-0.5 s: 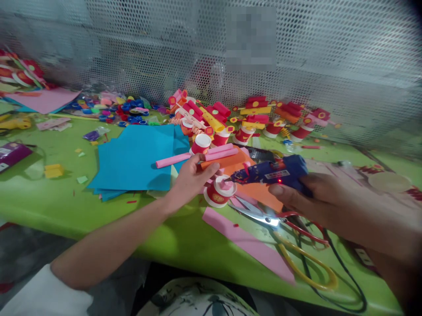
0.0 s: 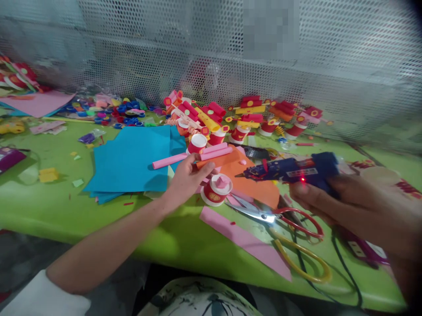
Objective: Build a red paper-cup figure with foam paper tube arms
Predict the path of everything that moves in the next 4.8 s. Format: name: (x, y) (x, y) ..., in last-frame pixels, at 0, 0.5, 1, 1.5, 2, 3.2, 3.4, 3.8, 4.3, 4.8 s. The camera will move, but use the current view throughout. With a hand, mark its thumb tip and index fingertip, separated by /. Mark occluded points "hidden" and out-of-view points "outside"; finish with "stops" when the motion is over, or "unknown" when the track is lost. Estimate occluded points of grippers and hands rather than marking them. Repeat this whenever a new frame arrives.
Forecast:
dark blue hot glue gun: hidden (363, 206) (303, 197) stops
pink and orange foam tube assembly: (214, 155) (210, 149) (208, 147) (222, 156) (235, 169) (233, 169) (232, 169) (230, 168) stops
left hand: (216, 162)/(210, 161) (214, 159)/(207, 157) (210, 155)/(202, 153) (220, 169)/(213, 159) (228, 184)/(220, 167) (222, 182)/(214, 166) (217, 166)/(212, 167) (216, 171)/(209, 165) stops

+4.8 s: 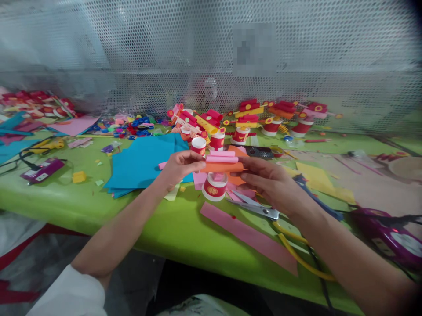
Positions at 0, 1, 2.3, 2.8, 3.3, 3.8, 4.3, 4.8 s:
left hand: (208, 164)/(204, 162) (209, 167)/(205, 163) (222, 181)/(221, 174) (223, 182)/(220, 176) (223, 181)/(221, 175) (221, 186)/(220, 165) (224, 182)/(222, 174) (220, 175)/(218, 169)
right hand: (238, 175)/(233, 159) (237, 170)/(233, 165) (230, 173)/(230, 168) (227, 178)/(228, 168) (225, 176)/(227, 169) (227, 175)/(229, 171) (230, 168)/(235, 166) (228, 173)/(232, 163)

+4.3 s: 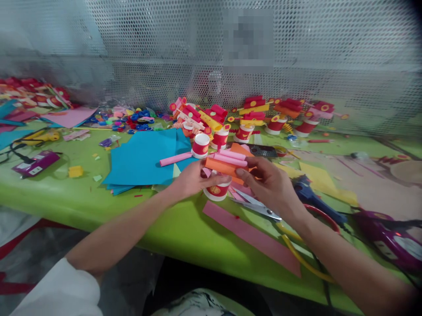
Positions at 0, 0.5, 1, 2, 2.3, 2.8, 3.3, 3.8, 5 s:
left hand: (230, 182)/(226, 173) (225, 175)/(222, 168) (228, 176)/(223, 169) (223, 173)/(212, 165) (222, 173)/(212, 165) (223, 174)/(213, 165) (222, 177)/(215, 165) (218, 170)/(216, 157) (219, 176)/(215, 163)
right hand: (237, 168)/(240, 165) (235, 173)/(237, 162) (236, 176)/(239, 164) (233, 176)/(237, 171) (233, 176)/(237, 171) (233, 177)/(238, 172) (235, 177)/(238, 169) (239, 180)/(239, 157) (234, 177)/(237, 169)

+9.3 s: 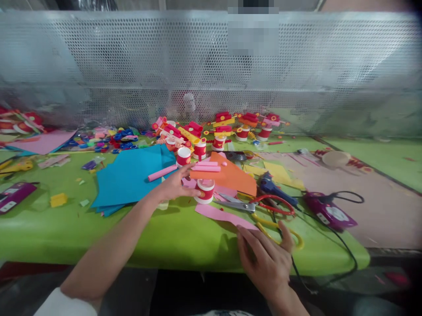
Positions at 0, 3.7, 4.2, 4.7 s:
left hand: (198, 195)/(196, 163) (208, 197)/(204, 171) (209, 200)/(206, 179) (209, 200)/(208, 184)

